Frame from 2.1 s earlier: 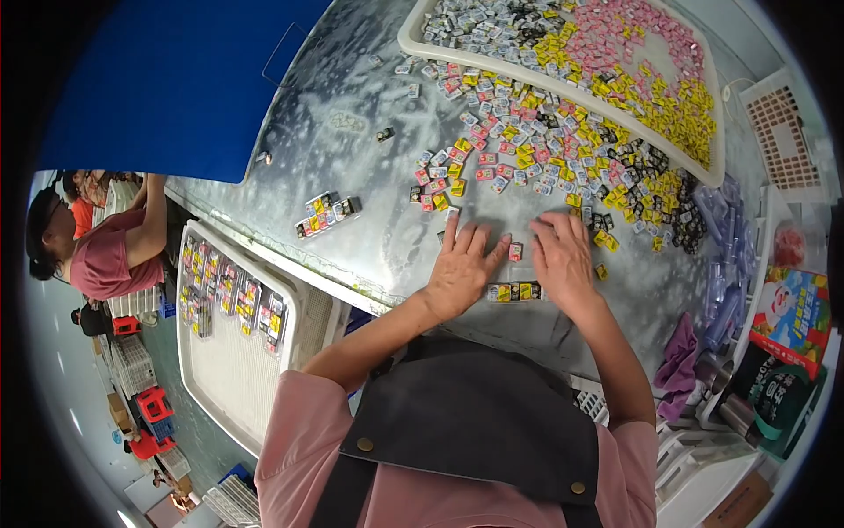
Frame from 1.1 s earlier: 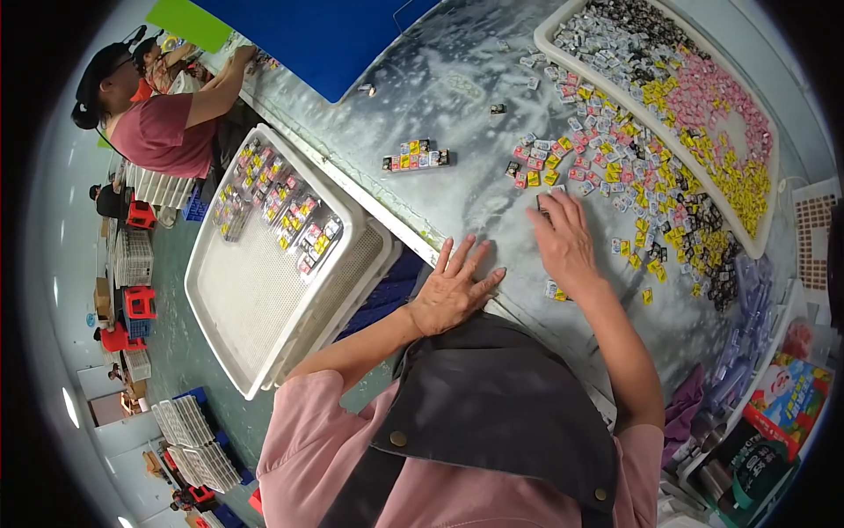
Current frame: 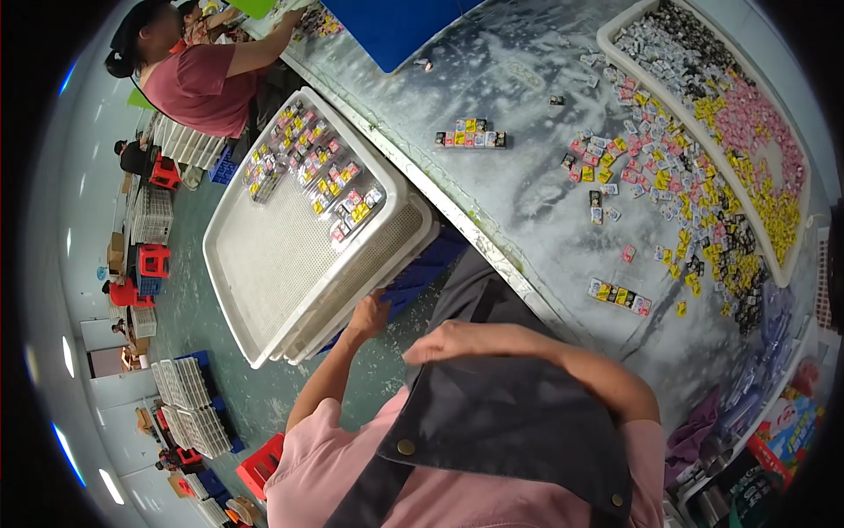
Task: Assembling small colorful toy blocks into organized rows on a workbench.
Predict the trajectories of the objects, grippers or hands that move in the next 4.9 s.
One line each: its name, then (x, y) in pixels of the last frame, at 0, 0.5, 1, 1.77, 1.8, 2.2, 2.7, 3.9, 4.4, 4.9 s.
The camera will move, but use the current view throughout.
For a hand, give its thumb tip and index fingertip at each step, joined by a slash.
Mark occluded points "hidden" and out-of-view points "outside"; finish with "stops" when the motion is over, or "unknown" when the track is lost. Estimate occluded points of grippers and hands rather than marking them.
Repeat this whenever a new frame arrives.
pink toy block: (628, 253) (628, 253) (630, 254) (624, 228) (624, 229) hidden hidden hidden hidden hidden
black toy block: (595, 198) (595, 198) (595, 198) (617, 204) (616, 201) (620, 205) (600, 218) (636, 235) (637, 260) (635, 280)
gray toy block: (613, 215) (613, 215) (613, 215) (624, 223) (624, 223) (638, 230) (632, 234) (627, 240) (627, 265) (624, 283)
left hand: (383, 304)/(379, 292) (411, 260)/(403, 272) (575, 239)/(585, 222) (599, 219)/(607, 201) (597, 213)/(605, 195) (600, 204)/(610, 195) (580, 224)/(586, 209) (613, 242)/(622, 228) (613, 269)/(622, 252) (609, 287)/(620, 273)
right hand: (414, 362)/(420, 356) (416, 327)/(425, 328) (634, 265)/(643, 253) (617, 236)/(626, 222) (617, 235)/(625, 219) (628, 240)/(636, 229) (638, 248)/(647, 237) (626, 253)/(631, 239) (631, 274)/(636, 261) (628, 293)/(633, 278)

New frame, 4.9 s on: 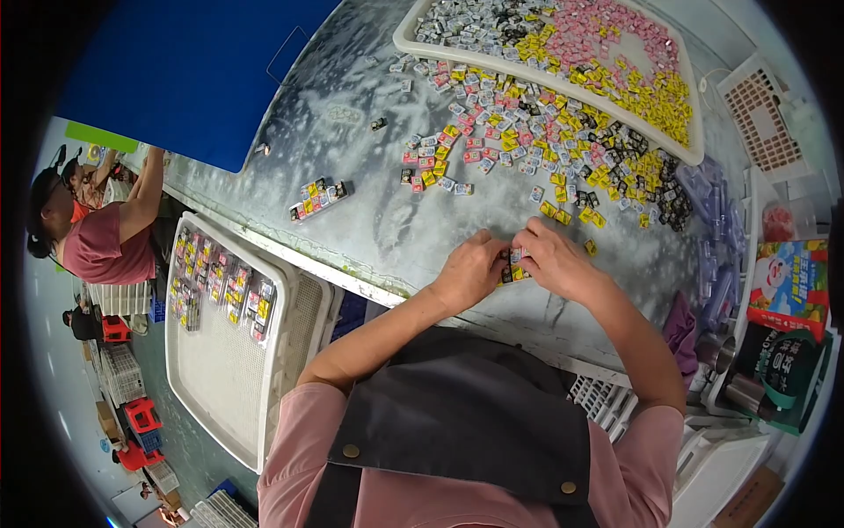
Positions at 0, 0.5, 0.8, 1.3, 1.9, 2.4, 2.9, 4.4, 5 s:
clear plastic case with colorful blocks: (514, 273) (514, 273) (514, 272) (516, 270) (518, 269) (515, 267) (503, 262) (327, 197) (328, 200)
left hand: (503, 266)/(506, 248) (501, 269)/(508, 247) (496, 273)/(508, 248) (509, 280)/(512, 248) (504, 291)/(519, 267) (504, 295)/(516, 263) (489, 292)/(491, 243) (291, 211)/(297, 214) (296, 218)/(300, 222)
right hand: (523, 262)/(519, 247) (527, 261)/(528, 248) (525, 261)/(524, 254) (534, 268)/(526, 256) (535, 266)/(529, 257) (534, 273)/(527, 257) (504, 308)/(513, 253) (360, 184)/(367, 186) (355, 182)/(363, 194)

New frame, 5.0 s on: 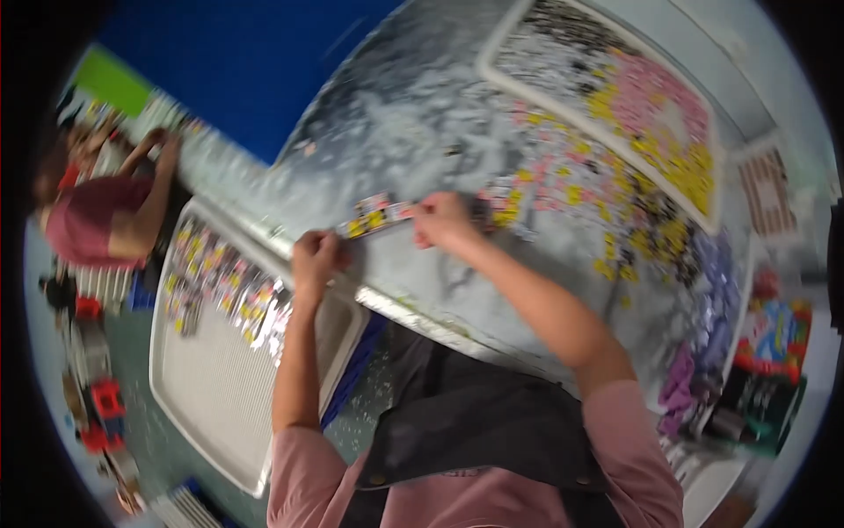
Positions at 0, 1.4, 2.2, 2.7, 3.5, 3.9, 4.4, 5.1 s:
empty clear plastic case: hidden hidden (693, 306) (701, 298) (554, 324) stops
left hand: (333, 232)/(335, 237) (533, 271)/(534, 234) (534, 269)/(540, 235) (545, 274)/(544, 237) (582, 266)/(591, 246) (560, 244)/(571, 233) (554, 236)/(561, 217) (568, 232)/(568, 224)
right hand: (408, 207)/(414, 221) (703, 274)/(711, 277) (687, 322)/(689, 320) (688, 317)/(688, 310) (607, 263)/(612, 248) (583, 247)/(588, 230) (572, 239)/(581, 225) (582, 247)/(585, 231)

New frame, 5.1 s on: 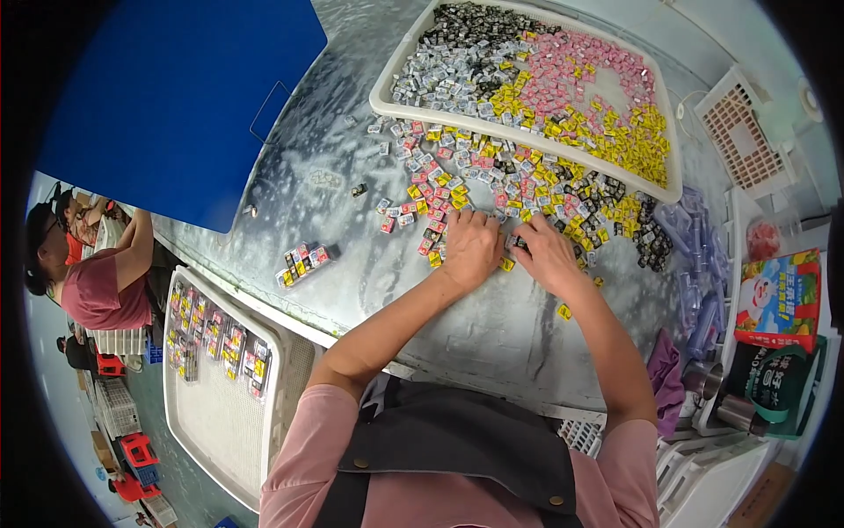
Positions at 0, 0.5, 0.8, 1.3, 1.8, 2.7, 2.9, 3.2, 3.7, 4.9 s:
yellow toy block: hidden hidden hidden hidden (548, 256) (534, 239) stops
left hand: (497, 239)/(495, 230) (494, 223)/(494, 212) (480, 239)/(485, 228) (486, 247)/(496, 228) (482, 244)/(487, 228) (474, 219)/(473, 203) (460, 230)/(460, 210) (471, 239)/(475, 220) (454, 226)/(453, 209) (475, 244)/(480, 227)
right hand: (516, 251)/(517, 233) (524, 254)/(527, 230) (527, 254)/(526, 231) (518, 255)/(522, 232) (544, 264)/(552, 251) (529, 249)/(531, 230) (483, 243)/(483, 228) (485, 267)/(494, 262) (463, 248)/(466, 239) (533, 252)/(532, 232)

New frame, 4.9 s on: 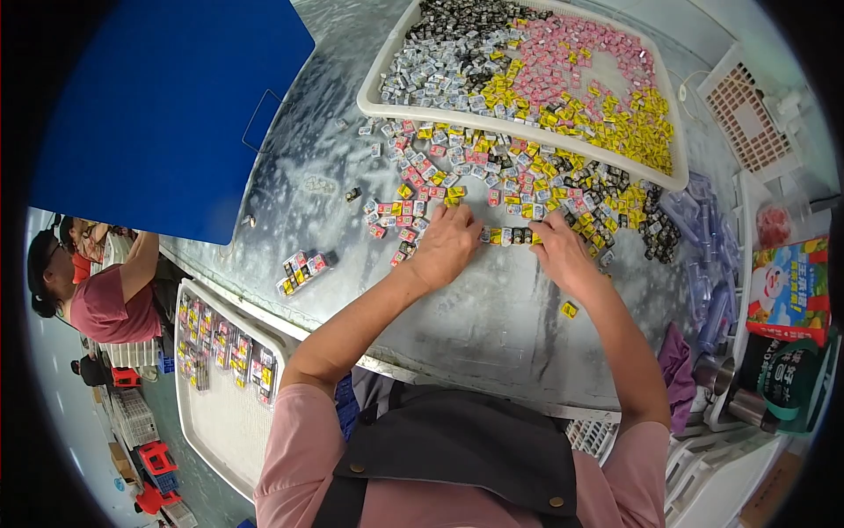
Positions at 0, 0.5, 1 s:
left hand: (475, 242)/(480, 224) (475, 242)/(486, 223) (490, 250)/(497, 230)

